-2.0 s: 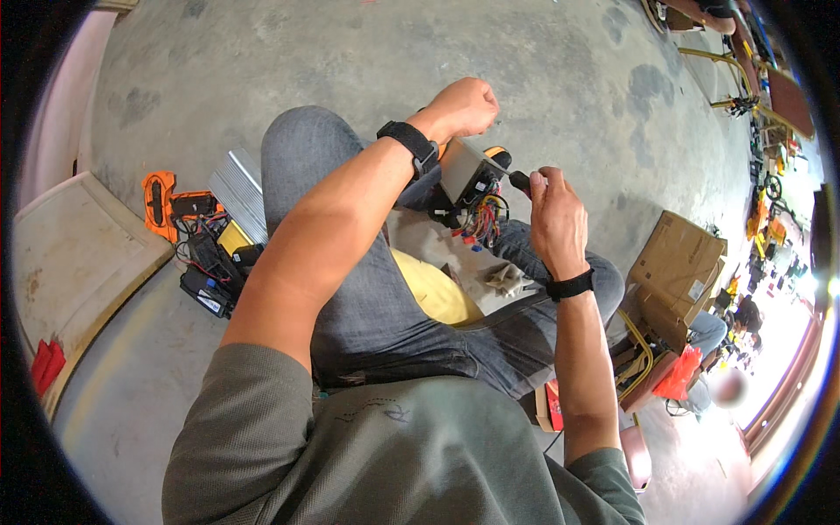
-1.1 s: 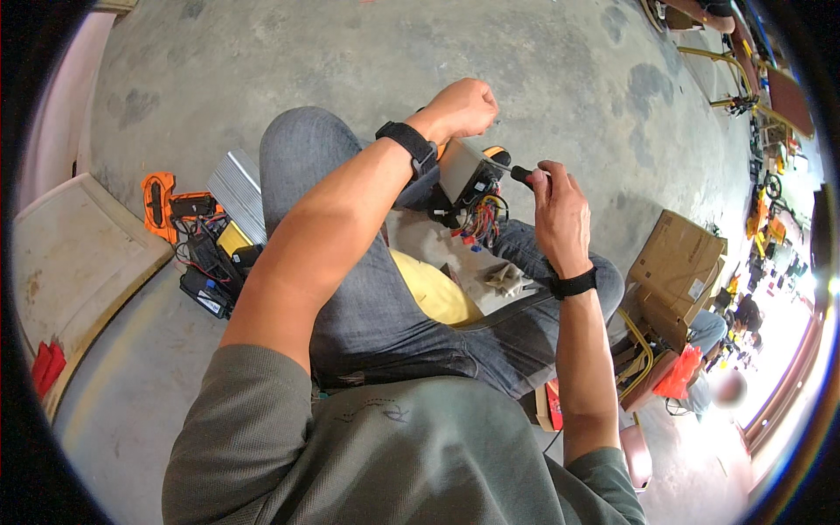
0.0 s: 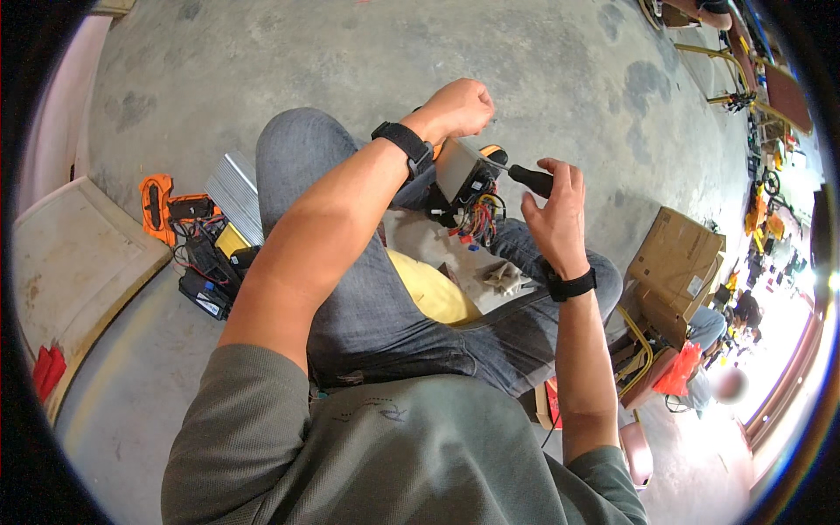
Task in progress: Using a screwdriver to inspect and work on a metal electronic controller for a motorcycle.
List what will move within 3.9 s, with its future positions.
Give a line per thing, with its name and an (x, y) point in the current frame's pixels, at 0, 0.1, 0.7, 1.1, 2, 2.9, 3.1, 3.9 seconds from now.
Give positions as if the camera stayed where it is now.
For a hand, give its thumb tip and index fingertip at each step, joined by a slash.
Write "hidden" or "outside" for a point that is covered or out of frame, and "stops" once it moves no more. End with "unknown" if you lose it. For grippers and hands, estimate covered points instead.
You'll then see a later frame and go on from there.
black and red screwdriver: (517, 173) (518, 173) (519, 174) (520, 176) (567, 188) (558, 205) stops
metal controller with colorful wires: (465, 182) (465, 182) (465, 182) (465, 182) (465, 182) (468, 180) (476, 182) (482, 184)
right hand: (537, 177)/(547, 162) (539, 180)/(548, 163) (537, 188)/(546, 170) (541, 193)/(549, 174) (597, 215)/(586, 214) (567, 222)/(551, 216) stops

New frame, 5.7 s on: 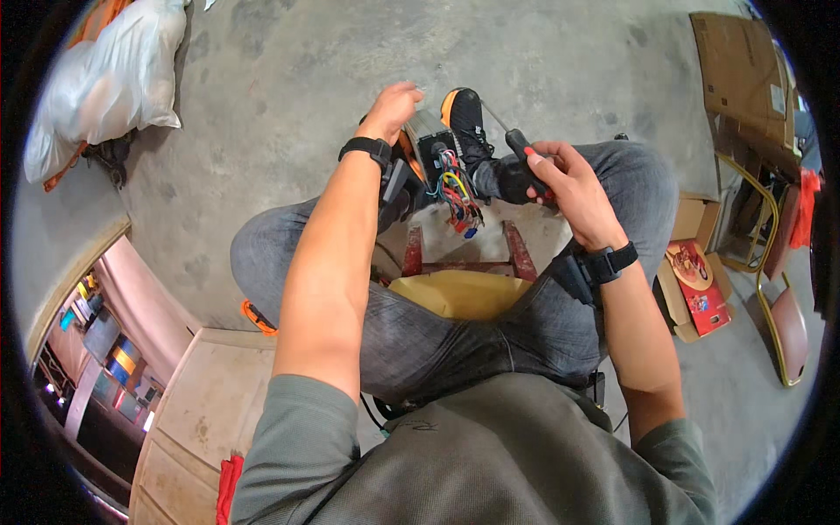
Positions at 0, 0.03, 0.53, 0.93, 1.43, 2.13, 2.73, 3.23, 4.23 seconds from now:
left hand: (420, 92)/(418, 87) (420, 92)/(416, 85) (412, 132)/(402, 137) (447, 139)/(436, 157) (482, 183)/(431, 162) (487, 177)/(436, 169) (418, 181)/(422, 179) (434, 173)/(452, 176) (445, 150)/(477, 141)
right hand: (533, 154)/(529, 155) (533, 153)/(529, 155) (541, 148)/(534, 141) (530, 149)/(527, 142) (515, 158)/(518, 149) (520, 161)/(520, 155) stops

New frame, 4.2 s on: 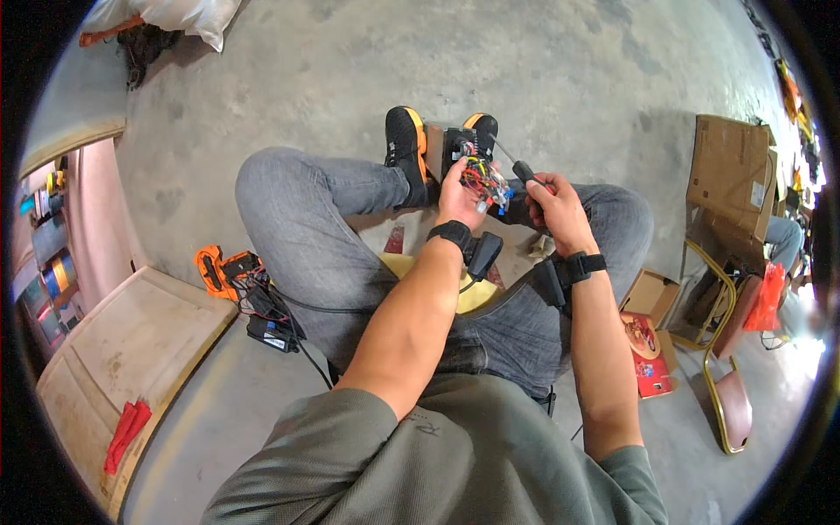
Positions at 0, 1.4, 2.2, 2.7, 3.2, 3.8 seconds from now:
black and red screwdriver: (520, 169) (537, 187) (477, 180) (449, 172) stops
metal controller with colorful wires: (462, 154) (449, 170) (458, 163) stops
left hand: (460, 157)/(490, 159) (469, 191)/(471, 193) (472, 181)/(458, 176) (482, 180)/(452, 175) stops
right hand: (529, 184)/(530, 181) (547, 199)/(546, 193) (490, 199)/(496, 177) (462, 185)/(465, 163) (464, 178)/(467, 158) (462, 177)/(467, 156)

